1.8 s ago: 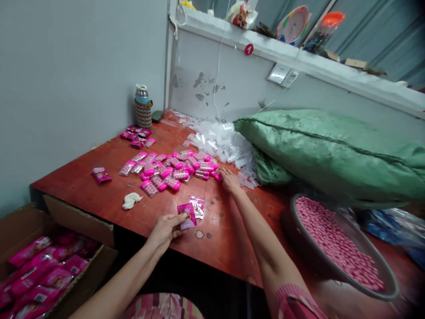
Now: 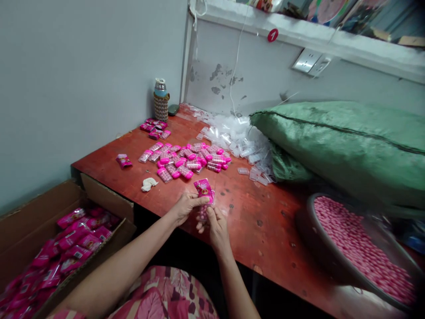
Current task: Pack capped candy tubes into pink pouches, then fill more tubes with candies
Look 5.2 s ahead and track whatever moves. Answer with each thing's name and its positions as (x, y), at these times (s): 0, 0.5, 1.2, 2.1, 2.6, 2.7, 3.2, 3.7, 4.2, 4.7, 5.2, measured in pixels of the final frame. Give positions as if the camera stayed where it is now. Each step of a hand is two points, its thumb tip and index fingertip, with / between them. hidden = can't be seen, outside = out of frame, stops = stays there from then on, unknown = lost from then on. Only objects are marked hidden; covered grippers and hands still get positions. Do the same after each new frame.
pink pouch: (203, 189) (202, 194) (193, 200) hidden hidden hidden hidden hidden hidden hidden hidden
pink pouch: (211, 195) (211, 195) (211, 195) (212, 195) (199, 202) (196, 200) (186, 196) (184, 194) (200, 201) (197, 200) (200, 195)
pink-capped candy tube: hidden hidden hidden hidden hidden hidden (217, 183) (252, 242) (251, 239) (213, 221) (205, 214)
left hand: (210, 200)/(208, 207) (209, 203)/(209, 207) (200, 211)/(202, 216) (209, 202)/(214, 198) (201, 199)/(200, 204) (198, 199)/(197, 204) (186, 194)/(186, 199) (183, 194)/(183, 195) (200, 200)/(199, 199) (197, 197)/(197, 198) (202, 197)/(202, 199)
right hand: (208, 208)/(203, 211) (210, 215)/(210, 211) (201, 210)/(203, 214) (220, 202)/(222, 198) (212, 183)/(212, 185) (218, 168)/(219, 169) (216, 178)/(212, 174) (255, 200)/(254, 194) (254, 246)/(252, 233) (217, 225)/(209, 228) (210, 218)/(203, 220)

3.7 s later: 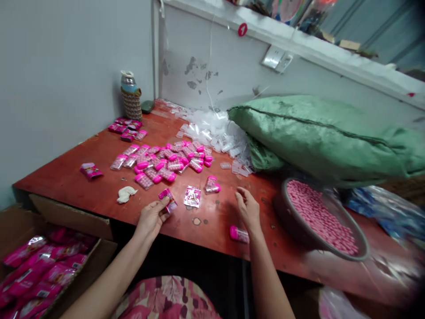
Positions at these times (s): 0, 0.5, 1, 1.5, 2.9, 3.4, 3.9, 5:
pink pouch: (168, 200) (187, 206) (183, 205) (185, 200) (175, 205) hidden hidden hidden
pink-capped candy tube: (240, 235) (238, 232) (201, 224) (193, 218) hidden hidden hidden hidden
left hand: (167, 200)/(167, 200) (185, 203)/(185, 202) (182, 201)/(183, 201) (187, 201)/(187, 203) (179, 211)/(180, 216) unknown
right hand: (239, 194)/(237, 188) (242, 237)/(239, 225) (205, 227)/(198, 231) (198, 221)/(191, 224) (188, 214)/(189, 214) unknown

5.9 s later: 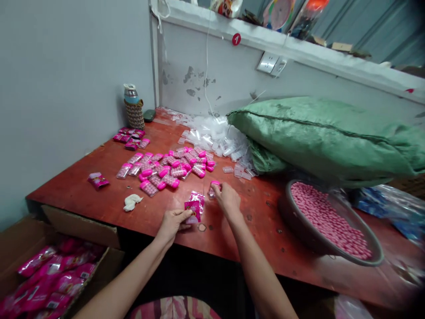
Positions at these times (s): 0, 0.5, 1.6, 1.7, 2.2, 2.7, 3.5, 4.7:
pink pouch: (192, 211) (177, 200) (185, 193) (186, 194) (186, 199) (178, 203) hidden hidden
pink-capped candy tube: (215, 190) (212, 193) (193, 209) (193, 209) (188, 212) (181, 216) hidden hidden
pink pouch: (197, 201) (197, 201) (197, 201) (197, 201) (197, 201) (197, 201) (198, 203) (184, 207)
left hand: (193, 211)/(193, 214) (176, 198)/(176, 199) (190, 202)/(191, 203) (191, 202)/(191, 207) (188, 203)/(190, 205) (183, 208)/(184, 213) (199, 208)/(199, 198) (186, 201)/(186, 204)
right hand: (211, 187)/(216, 190) (208, 193)/(209, 194) (191, 214)/(192, 211) (192, 213)/(192, 212) (194, 217)/(196, 210) (187, 221)/(189, 216) (211, 211)/(210, 211) (217, 208)/(217, 211)

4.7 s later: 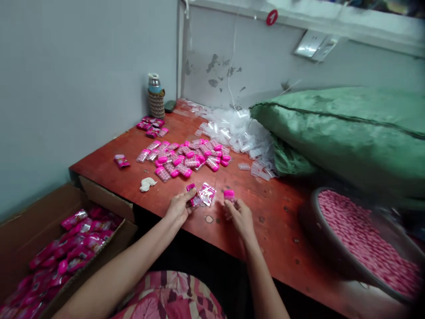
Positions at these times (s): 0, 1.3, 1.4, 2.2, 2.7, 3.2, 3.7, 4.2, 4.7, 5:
pink-capped candy tube: (228, 200) (204, 208) (203, 208) (203, 209) (219, 198) (222, 208) (210, 215) (208, 211) (205, 209) hidden
pink pouch: (193, 195) (199, 189) (200, 188) (195, 184) (209, 197) (198, 196) (205, 196) (206, 192) (202, 193) (199, 198)
left hand: (196, 190)/(195, 192) (204, 196)/(203, 201) (204, 197)/(203, 201) (197, 188)/(198, 189) (210, 203)/(211, 208) (200, 193)/(199, 194) (204, 196)/(203, 198) (209, 201)/(208, 205) (207, 201)/(208, 208) (204, 208)/(206, 213)
right hand: (226, 201)/(226, 205) (201, 211)/(200, 210) (200, 210)/(199, 210) (203, 211)/(201, 214) (218, 201)/(215, 200) (220, 210)/(216, 211) (209, 216)/(206, 220) (206, 213)/(205, 217) (209, 214)/(209, 208) (205, 209)/(209, 208)

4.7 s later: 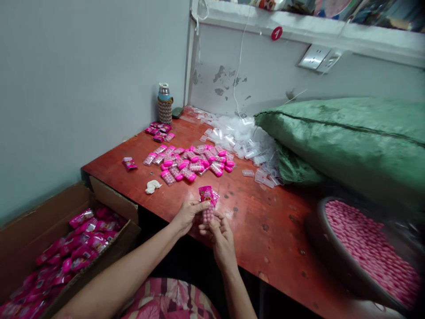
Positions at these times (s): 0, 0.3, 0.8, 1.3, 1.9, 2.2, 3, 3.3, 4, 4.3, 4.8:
pink pouch: (215, 198) (215, 198) (215, 198) (214, 195) (201, 193) (187, 188) (186, 189) (193, 188) (199, 182) (204, 183) (197, 189)
pink-capped candy tube: hidden hidden hidden hidden (216, 168) (215, 179) (209, 204) (204, 206) stops
left hand: (210, 205)/(211, 212) (207, 211)/(210, 217) (200, 200)/(200, 189) (210, 202)/(215, 197) (205, 198)/(204, 202) (195, 196)/(194, 198) (190, 189)/(191, 191) (199, 190)/(198, 195) (205, 193)/(204, 201) (206, 195)/(205, 203) (204, 196)/(203, 204)
right hand: (212, 218)/(212, 212) (209, 213)/(212, 212) (219, 209)/(217, 214) (221, 201)/(225, 197) (216, 170)/(215, 170) (219, 177)/(212, 173) (214, 204)/(209, 208) (206, 208)/(203, 210) (206, 206)/(202, 209) (206, 206)/(202, 208) (206, 211)/(208, 207)

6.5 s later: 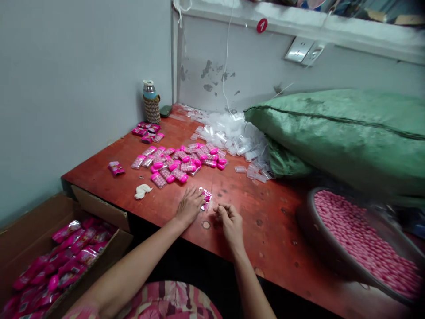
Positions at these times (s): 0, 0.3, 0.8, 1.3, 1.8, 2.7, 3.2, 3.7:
pink pouch: (205, 198) (207, 202) (197, 202) (187, 198) (182, 196) (186, 200) (188, 194) (192, 191)
pink-capped candy tube: hidden hidden hidden hidden hidden (217, 203) (198, 211) (200, 208)
left hand: (204, 202)/(208, 198) (204, 204)/(207, 196) (199, 198)/(199, 204) (188, 195)/(189, 199) (184, 193)/(180, 198) (185, 193)/(183, 194) (190, 193)/(189, 196) (199, 198)/(199, 202)
right hand: (221, 207)/(219, 207) (215, 198)/(218, 193) (205, 195)/(208, 191) (213, 184)/(213, 180) (225, 159)/(219, 156) (219, 206)/(219, 212) (198, 217)/(199, 219) (198, 213)/(199, 215)

